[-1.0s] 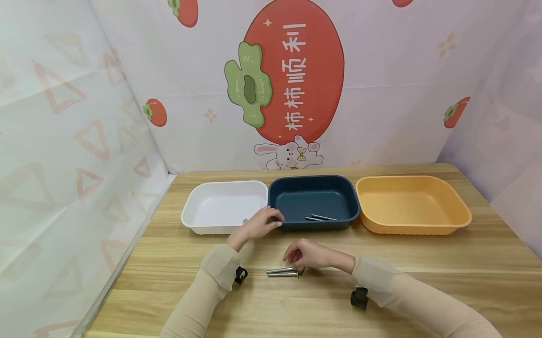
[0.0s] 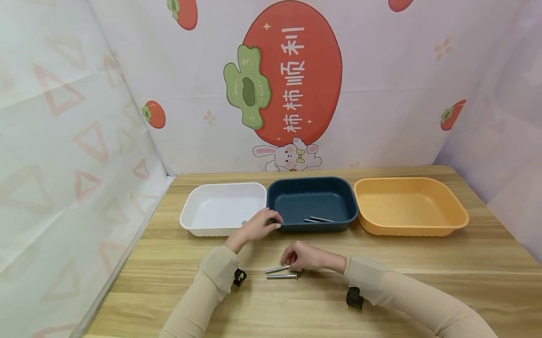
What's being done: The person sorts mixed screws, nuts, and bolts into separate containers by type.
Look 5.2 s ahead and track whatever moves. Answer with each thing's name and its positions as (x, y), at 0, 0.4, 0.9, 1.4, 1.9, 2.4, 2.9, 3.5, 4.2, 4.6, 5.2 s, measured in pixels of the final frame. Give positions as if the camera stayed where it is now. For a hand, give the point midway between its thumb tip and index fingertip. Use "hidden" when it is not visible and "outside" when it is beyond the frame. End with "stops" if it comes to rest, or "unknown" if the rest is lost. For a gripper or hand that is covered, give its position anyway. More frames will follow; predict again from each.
long silver bolt: (279, 269) (279, 268) (281, 265) (288, 259) (295, 249) (302, 241) (310, 231) (317, 220) (322, 211) (324, 207) (324, 218)
right hand: (286, 269) (285, 271) (288, 268) (295, 262) (303, 252) (310, 245) (317, 235) (324, 223) (330, 214) (332, 210) (330, 206)

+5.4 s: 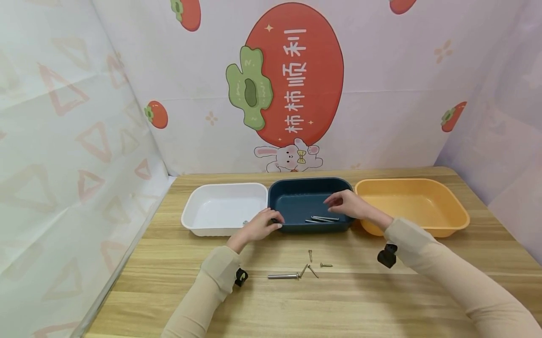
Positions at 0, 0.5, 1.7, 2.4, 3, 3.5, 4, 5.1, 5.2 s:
right hand: (328, 208) (320, 217) (301, 252) (290, 266) (287, 275) stops

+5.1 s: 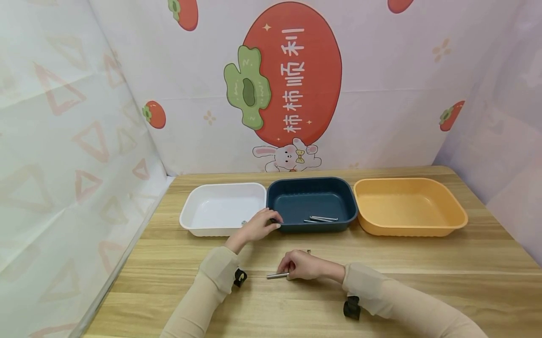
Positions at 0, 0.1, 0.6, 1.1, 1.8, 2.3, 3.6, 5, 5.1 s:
long silver bolt: (280, 275) (280, 275) (286, 265) (296, 252) (312, 227) (317, 215) (308, 209) stops
right hand: (283, 279) (284, 278) (290, 269) (301, 255) (316, 230) (323, 217) (331, 207) (392, 221) (397, 222)

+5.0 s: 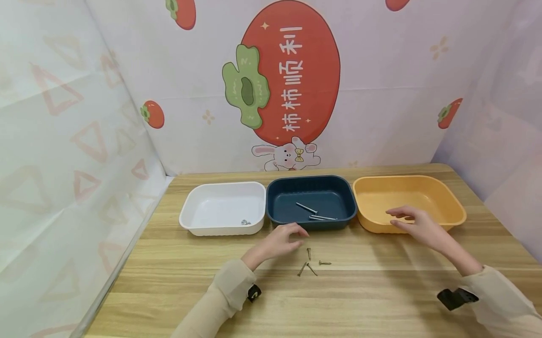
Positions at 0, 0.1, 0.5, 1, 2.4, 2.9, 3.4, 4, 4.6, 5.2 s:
small brass screw: (309, 253) (309, 253) (309, 253) (309, 253) (310, 254) (315, 255) (320, 253) (328, 250) (342, 241) (357, 228)
left hand: (306, 241) (307, 242) (308, 246) (309, 249) (311, 254) (311, 254) (318, 255) (327, 252) (341, 242) (355, 230)
right hand: (391, 218) (396, 220) (415, 224) (429, 225) stops

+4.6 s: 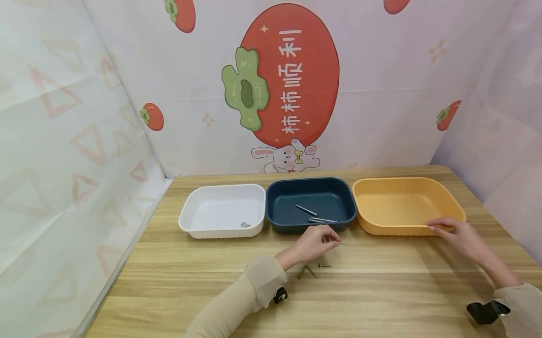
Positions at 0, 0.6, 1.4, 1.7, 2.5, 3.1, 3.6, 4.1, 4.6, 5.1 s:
small brass screw: (342, 243) (357, 230) (370, 221) (375, 219) (380, 207) (384, 198) stops
left hand: (341, 244) (355, 232) (369, 222) (374, 220) (377, 217) (372, 231) (363, 242) (351, 249) (339, 256) (327, 265)

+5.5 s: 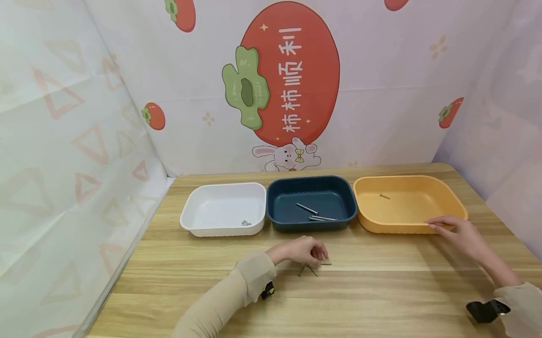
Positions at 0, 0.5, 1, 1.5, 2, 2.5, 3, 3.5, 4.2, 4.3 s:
small brass screw: (325, 264) (326, 264) (325, 264) (326, 263) (330, 256) (339, 248) (348, 237) (355, 229) (363, 223) (365, 222)
left hand: (323, 264) (324, 266) (325, 267) (325, 267) (328, 260) (339, 251) (348, 241) (356, 234) (365, 227) (365, 226)

